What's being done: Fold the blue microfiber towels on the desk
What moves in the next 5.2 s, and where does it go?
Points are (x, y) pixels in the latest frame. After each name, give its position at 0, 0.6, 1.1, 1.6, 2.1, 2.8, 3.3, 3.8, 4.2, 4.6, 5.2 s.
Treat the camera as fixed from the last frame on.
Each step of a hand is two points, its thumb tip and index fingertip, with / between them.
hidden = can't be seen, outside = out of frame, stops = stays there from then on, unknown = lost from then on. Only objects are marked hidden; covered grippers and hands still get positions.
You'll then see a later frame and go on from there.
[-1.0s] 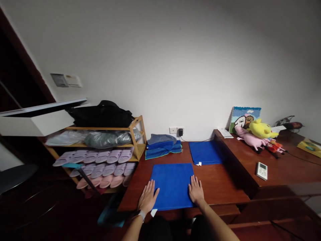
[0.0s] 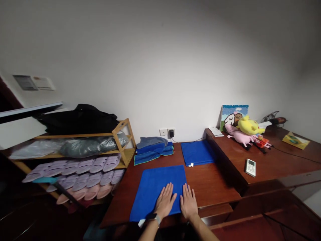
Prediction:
blue square microfiber towel: (159, 191) (159, 191) (159, 191) (159, 191) (159, 191) (146, 194) (141, 208) (190, 230) (199, 149) (198, 171) (198, 172)
blue square microfiber towel: (198, 153) (198, 153) (198, 153) (196, 153) (196, 173) (197, 178) (197, 178) (197, 178) (197, 178) hidden hidden
left hand: (174, 195)/(173, 185) (148, 197)/(144, 187) (138, 197)/(136, 186) unknown
right hand: (181, 196)/(182, 186) (180, 195)/(182, 185) (185, 172)/(185, 166) (192, 166)/(194, 161) (192, 192)/(193, 183) (177, 214)/(170, 211) (183, 197)/(177, 194) (224, 178)/(217, 175) (227, 138)/(223, 136) (224, 180)/(219, 178) (224, 187)/(219, 184)

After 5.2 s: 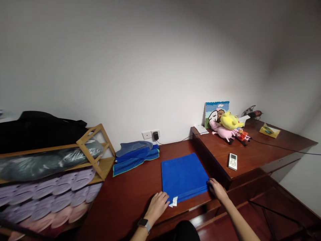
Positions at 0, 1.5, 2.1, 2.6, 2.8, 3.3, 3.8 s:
blue square microfiber towel: (184, 176) (186, 182) (187, 183) (187, 185) (187, 186) (188, 186) (186, 177)
left hand: (168, 199)/(169, 200) (169, 210)/(172, 206) (167, 212)/(171, 207) (168, 217)/(171, 210) (168, 220)/(172, 212) (139, 208)/(141, 204) (125, 205)/(125, 200)
right hand: (211, 187)/(206, 184) (214, 193)/(210, 190) (213, 194)/(211, 190) (214, 199)/(211, 194) (210, 205)/(205, 195) (187, 210)/(184, 199) (185, 197)/(182, 188)

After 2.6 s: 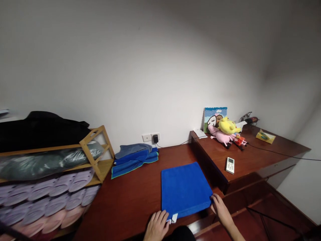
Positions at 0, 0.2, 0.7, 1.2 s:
blue square microfiber towel: (186, 189) (186, 189) (186, 189) (183, 180)
left hand: (167, 220)/(169, 213) (166, 223)/(170, 215) (138, 210)/(140, 206) (123, 207)/(123, 202)
right hand: (212, 203)/(209, 197) (208, 209)/(204, 198) (186, 214)/(182, 202) (183, 200)/(180, 191)

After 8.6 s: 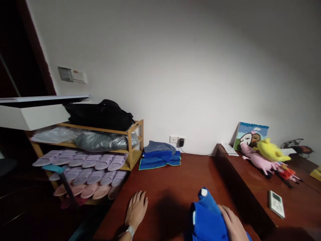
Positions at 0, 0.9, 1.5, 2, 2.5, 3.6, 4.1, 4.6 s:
blue square microfiber towel: (208, 220) (188, 159) stops
large blue towel with green trim: (159, 163) (159, 163) (156, 163) (147, 186) (156, 198) (158, 209) (160, 225) (172, 200)
left hand: (145, 198)/(145, 192) (144, 201)/(145, 193) (144, 202)/(144, 194) (142, 203)/(145, 194) (144, 200)/(145, 194) (173, 236)/(174, 234) unknown
right hand: (216, 224)/(208, 197) (174, 178)/(172, 174) (161, 172)/(161, 167) (146, 199)/(145, 193) (161, 218)/(155, 214) (169, 236)/(166, 238) (170, 229)/(169, 229) unknown

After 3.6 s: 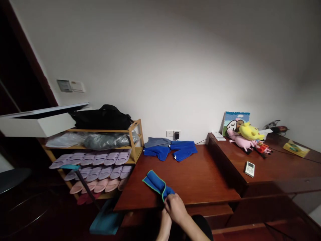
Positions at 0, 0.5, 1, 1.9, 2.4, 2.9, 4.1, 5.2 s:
large blue towel with green trim: (160, 185) (162, 194) (169, 175) (181, 208) (175, 159) (175, 182) (173, 171) (173, 171)
right hand: (169, 200)/(167, 202) (168, 192)/(168, 193) unknown

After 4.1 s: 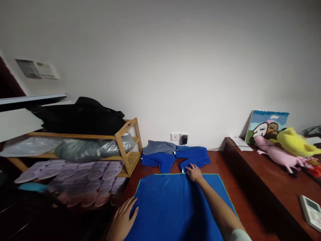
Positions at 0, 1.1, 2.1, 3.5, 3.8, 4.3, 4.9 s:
left hand: (137, 208)/(138, 198) (136, 209)/(138, 199) (144, 178)/(141, 175) (151, 184)/(151, 177) stops
right hand: (188, 172)/(186, 167) (167, 168)/(166, 164) (213, 188)/(213, 180) (216, 184)/(215, 176) (181, 187)/(180, 178) (196, 182)/(198, 175) (213, 179)/(214, 172)

